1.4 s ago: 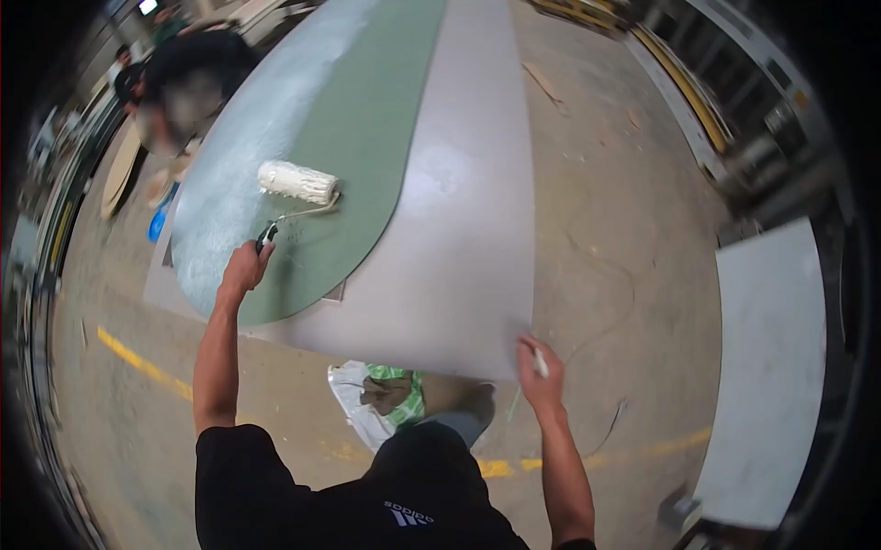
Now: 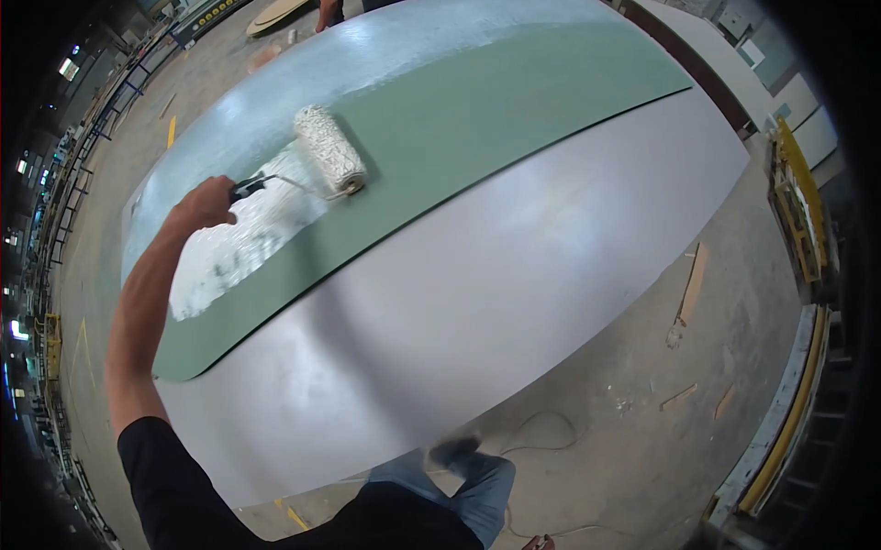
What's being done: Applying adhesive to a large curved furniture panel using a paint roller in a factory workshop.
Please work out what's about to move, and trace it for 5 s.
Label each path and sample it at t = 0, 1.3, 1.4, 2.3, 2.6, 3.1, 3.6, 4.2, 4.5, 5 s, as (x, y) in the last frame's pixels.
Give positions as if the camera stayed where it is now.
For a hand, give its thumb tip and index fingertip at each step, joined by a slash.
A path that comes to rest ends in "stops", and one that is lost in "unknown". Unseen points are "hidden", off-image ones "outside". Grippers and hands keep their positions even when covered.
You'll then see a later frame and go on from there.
paint roller with black handle: (329, 151) (612, 47) (621, 46) (592, 53) (574, 54) (614, 31) (602, 41) stops
left hand: (234, 220)/(226, 202) (587, 53)/(583, 50) (596, 49)/(593, 47) (557, 66)/(554, 63) (555, 80)/(550, 78) (599, 43)/(592, 37) (606, 75)/(597, 65) (616, 95)/(607, 91) stops
right hand: (536, 538)/(549, 537) (735, 312)/(738, 314) (735, 288)/(736, 291) (720, 294)/(726, 295) (719, 291)/(725, 292) (737, 276)/(742, 276) (737, 125)/(739, 114) (674, 77)/(669, 58) (679, 82)/(671, 67) (719, 83)/(708, 70)

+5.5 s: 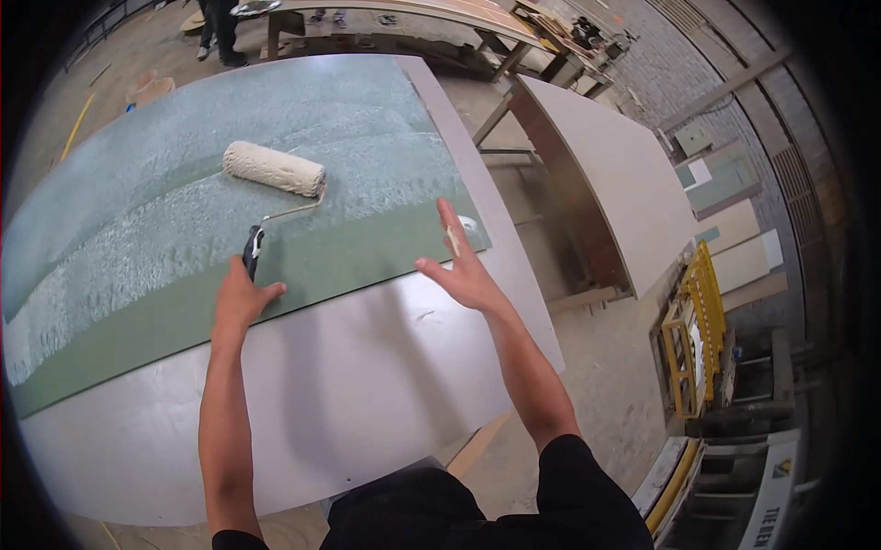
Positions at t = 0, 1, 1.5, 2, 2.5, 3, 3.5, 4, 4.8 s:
left hand: (282, 292)/(244, 268) (286, 317)/(252, 268) (298, 323)/(251, 267) (296, 322)/(246, 275) (301, 312)/(248, 271) (242, 415)/(205, 381) outside unknown
right hand: (420, 265)/(443, 203) (440, 238)/(420, 209) (484, 287)/(471, 229) (352, 289)/(369, 223) (364, 323)/(377, 259) (304, 404)/(301, 356) outside/(221, 544) unknown

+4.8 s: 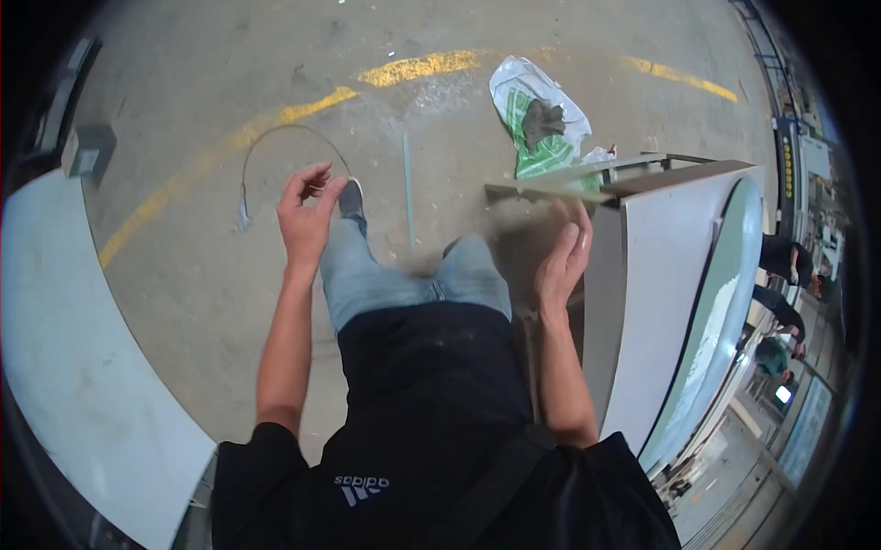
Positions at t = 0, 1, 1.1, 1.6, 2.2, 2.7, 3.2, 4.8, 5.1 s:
grey-brown rag: (542, 122) (542, 130) (534, 132) (545, 135) (553, 139) (556, 125) (566, 151) (521, 108) (546, 112)
left hand: (340, 182)/(326, 166) (521, 114)/(515, 117) (519, 110)/(513, 114) (564, 98)/(560, 116) (592, 96)/(579, 98) (591, 97)/(581, 95) (612, 107)/(606, 104) (613, 76)/(598, 95) (639, 83)/(616, 87)
right hand: (573, 224)/(579, 200) (536, 131)/(540, 142) (530, 130)/(534, 140) (573, 109)/(578, 109) (557, 112)/(574, 105) (601, 95)/(600, 110) (629, 124)/(617, 115) (602, 123)/(615, 142) (640, 151)/(634, 143)

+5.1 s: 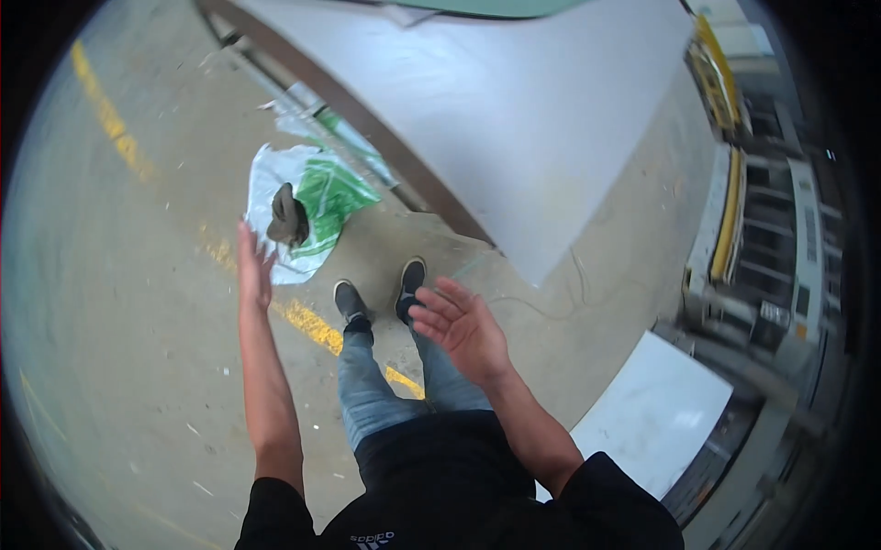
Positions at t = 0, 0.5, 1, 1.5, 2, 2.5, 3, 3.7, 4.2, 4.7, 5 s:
left hand: (239, 233)/(252, 228) (593, 305)/(572, 271) (732, 239)/(726, 210) (765, 165)/(758, 166) (743, 76)/(742, 67) (679, 20)/(671, 16) (681, 28)/(668, 22) (668, 12)/(659, 10) (663, 15)/(658, 14) (672, 21)/(668, 18) (673, 20)/(669, 17)
right hand: (470, 296)/(435, 279) (638, 302)/(610, 270) (729, 255)/(718, 223) (766, 176)/(756, 159) (752, 124)/(744, 110) outside outside outside unknown

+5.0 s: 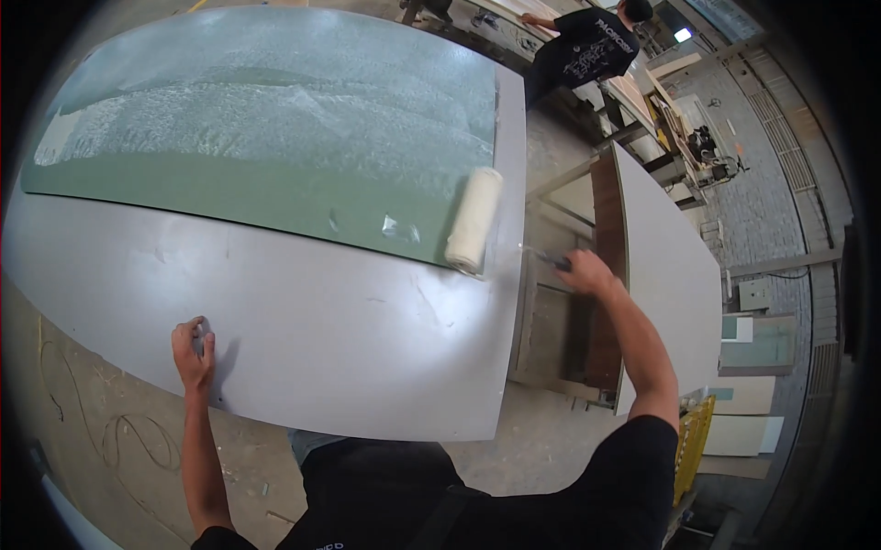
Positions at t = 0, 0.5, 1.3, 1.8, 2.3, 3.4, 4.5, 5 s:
paint roller with black handle: (474, 220) (477, 209) (141, 123) (68, 127) (53, 122) hidden hidden hidden
left hand: (207, 335)/(200, 322) (219, 337)/(208, 318) (104, 348)/(97, 323) (20, 287)/(19, 282) unknown
right hand: (552, 273)/(563, 268) (552, 264)/(561, 259) (130, 131)/(157, 132) (57, 138)/(68, 137) unknown

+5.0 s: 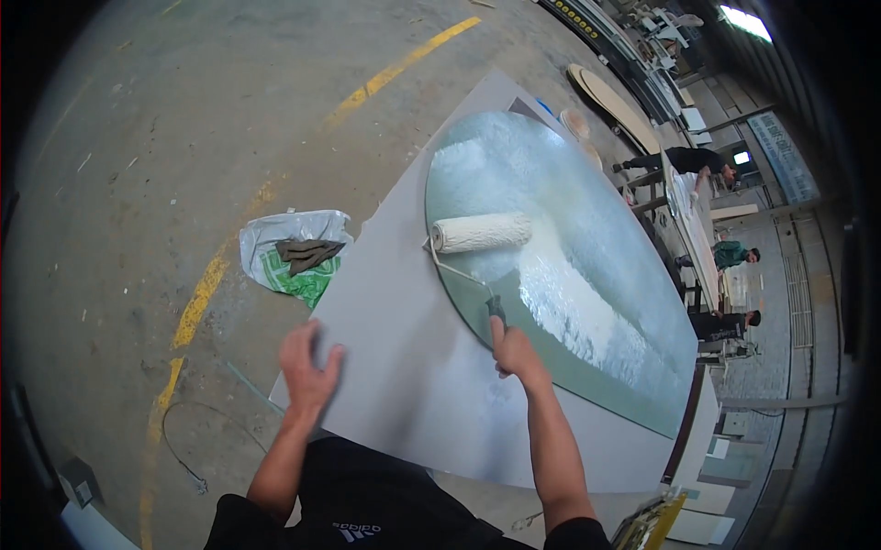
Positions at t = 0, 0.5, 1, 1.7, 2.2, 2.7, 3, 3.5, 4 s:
paint roller with black handle: (480, 234) (465, 213) (470, 137) (482, 167) (538, 307) (633, 227) (694, 231) (626, 196) (209, 73)
left hand: (340, 350)/(318, 323) (322, 336)/(296, 310) (323, 340)/(300, 314) (324, 344)/(298, 310) (471, 408)/(469, 395) (526, 422)/(547, 383) (545, 351)/(540, 344) (483, 315)/(456, 303) (240, 322)/(217, 316)
right hand: (499, 302)/(495, 338) (481, 282)/(484, 318) (480, 204)/(483, 239) (486, 241)/(484, 279) (527, 410)/(493, 425) (563, 423)/(499, 387) (561, 401)/(517, 359) (524, 454)/(504, 433) (354, 423)/(344, 412)

